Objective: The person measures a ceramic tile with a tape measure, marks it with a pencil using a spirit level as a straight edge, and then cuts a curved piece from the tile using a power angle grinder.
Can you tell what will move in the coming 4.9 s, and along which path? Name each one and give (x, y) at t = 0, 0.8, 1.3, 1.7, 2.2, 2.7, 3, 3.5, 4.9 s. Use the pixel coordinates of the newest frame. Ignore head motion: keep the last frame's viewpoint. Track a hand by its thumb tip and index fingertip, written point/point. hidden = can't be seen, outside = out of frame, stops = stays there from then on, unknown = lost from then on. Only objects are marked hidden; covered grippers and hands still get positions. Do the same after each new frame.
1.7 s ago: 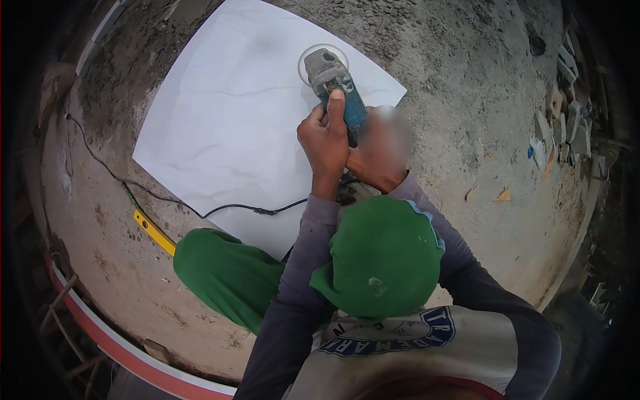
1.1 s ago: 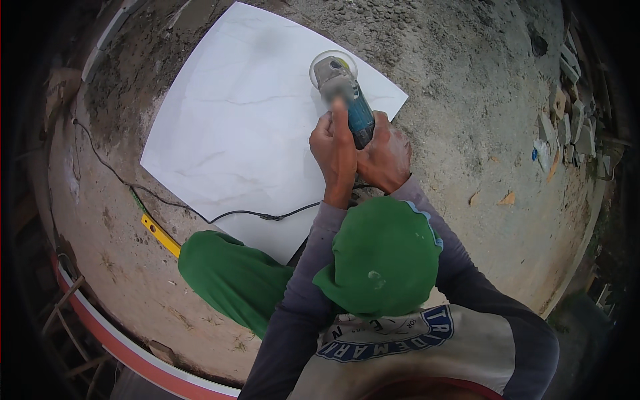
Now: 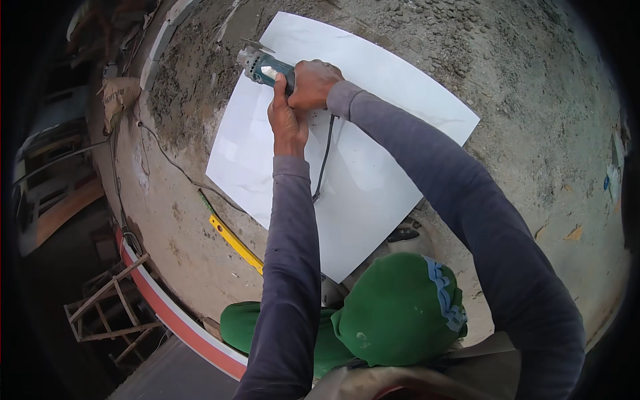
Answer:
teal corded angle grinder: (270, 69) (261, 55) (278, 67) (262, 64) stops
left hand: (278, 75)/(292, 73) (414, 183)/(417, 192) (360, 193)/(365, 192) (263, 75)/(280, 71) (265, 65)/(277, 64) stops
right hand: (293, 101)/(306, 84) (275, 89)/(289, 81) (303, 93)/(308, 84) (279, 93)/(291, 80) (272, 86)/(284, 75) (270, 89)/(287, 76) (270, 88)/(285, 75) (272, 86)/(286, 75) (288, 89)/(292, 80)

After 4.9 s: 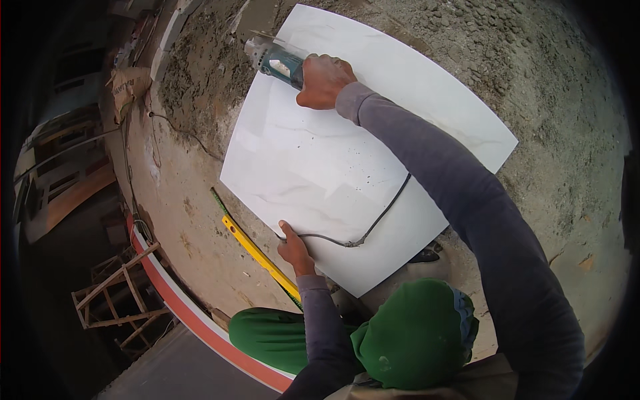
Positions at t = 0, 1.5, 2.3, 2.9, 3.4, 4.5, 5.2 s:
teal corded angle grinder: (279, 64) (283, 58) (284, 58) (292, 63) (298, 67) (326, 85) (346, 100)
left hand: (283, 221)/(291, 231) (281, 234)/(295, 238) stops
right hand: (312, 95)/(316, 84) (304, 88)/(310, 71) (304, 83)/(313, 70) (316, 93)/(322, 77) (323, 98)/(328, 83) (355, 120)/(364, 108) (378, 136)/(385, 126)

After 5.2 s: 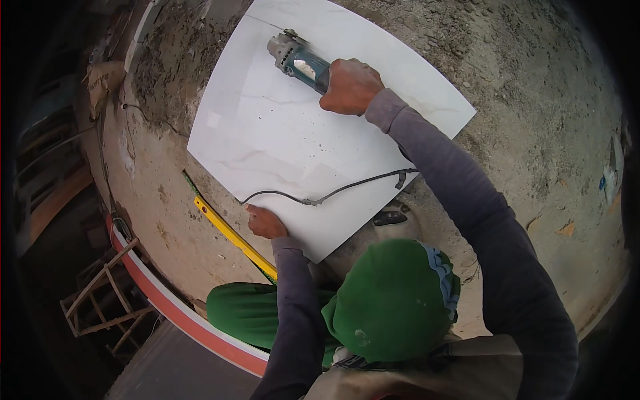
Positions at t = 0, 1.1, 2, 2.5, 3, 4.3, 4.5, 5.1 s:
teal corded angle grinder: (304, 66) (334, 86) (340, 89) (347, 95) (356, 101) (383, 122) (387, 126) (403, 141)
right hand: (335, 97)/(343, 89) (367, 123)/(373, 112) (371, 127)/(377, 112) (378, 133)/(385, 116) (387, 139)/(394, 129) (409, 163)/(418, 144) (414, 165)/(421, 149) (429, 180)/(437, 162)

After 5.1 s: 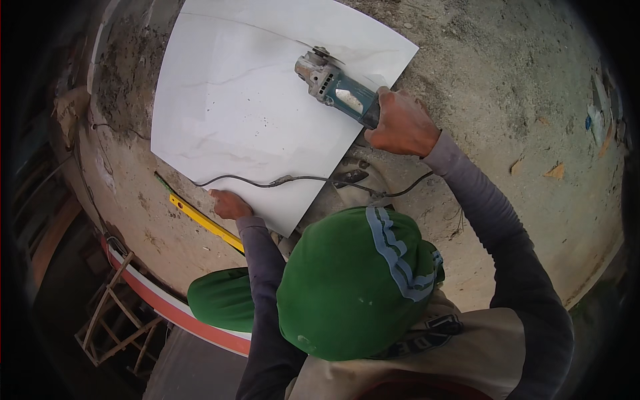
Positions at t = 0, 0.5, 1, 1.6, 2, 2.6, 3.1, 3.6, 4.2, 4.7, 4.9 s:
teal corded angle grinder: (344, 93) (354, 99) (363, 105) (378, 113) (388, 120) (400, 131) (380, 114) (321, 74) (395, 126) (405, 131) (387, 115)
right hand: (380, 128)/(387, 109) (389, 136)/(397, 116) (398, 141)/(405, 122) (407, 151)/(416, 129) (415, 159)/(424, 134) (426, 169)/(432, 141) (408, 148)/(415, 123) (359, 111)/(369, 90) (422, 165)/(429, 141) (429, 167)/(435, 140) (415, 150)/(420, 124)

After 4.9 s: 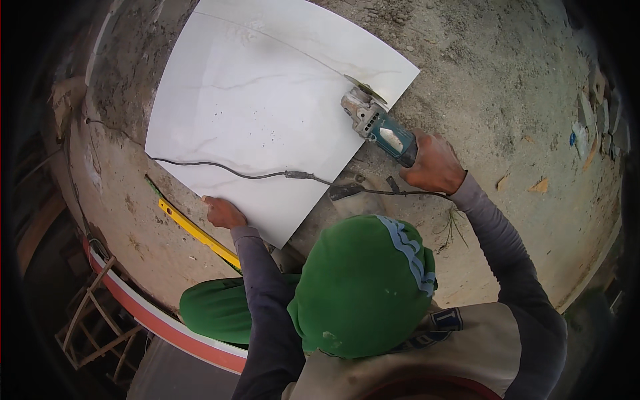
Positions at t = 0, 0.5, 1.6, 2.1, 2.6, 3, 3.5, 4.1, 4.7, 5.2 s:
teal corded angle grinder: (385, 132) (317, 82) (237, 42) (213, 32) (194, 27) (186, 25) (188, 25) (192, 26) (197, 28) (205, 30)
right hand: (411, 165)/(416, 142) (354, 113)/(362, 97) (265, 65)/(274, 52) (236, 54)/(245, 40) (214, 45)/(223, 35) (206, 43)/(214, 34) (212, 45)/(215, 36) (216, 45)/(220, 37) (221, 49)/(228, 40) (227, 51)/(235, 40)

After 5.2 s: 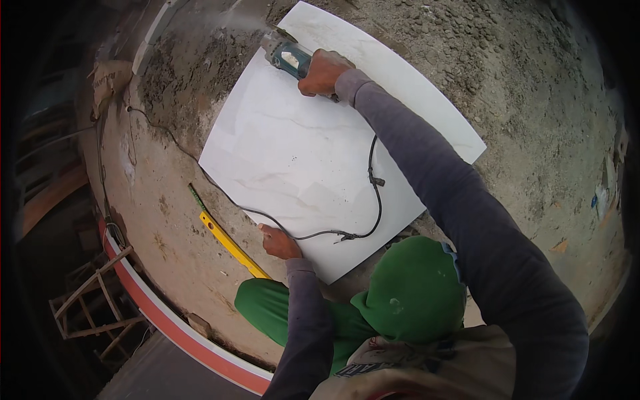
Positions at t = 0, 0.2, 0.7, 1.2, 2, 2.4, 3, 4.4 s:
teal corded angle grinder: (290, 57) (286, 55) (295, 63) (296, 63) (307, 70) (317, 77) (311, 72) (325, 83)
right hand: (313, 88)/(318, 76) (309, 85)/(315, 76) (317, 91)/(325, 80) (318, 93)/(323, 83) (330, 103)/(337, 89) (339, 109)/(346, 94) (333, 105)/(340, 93) (348, 112)/(355, 98)

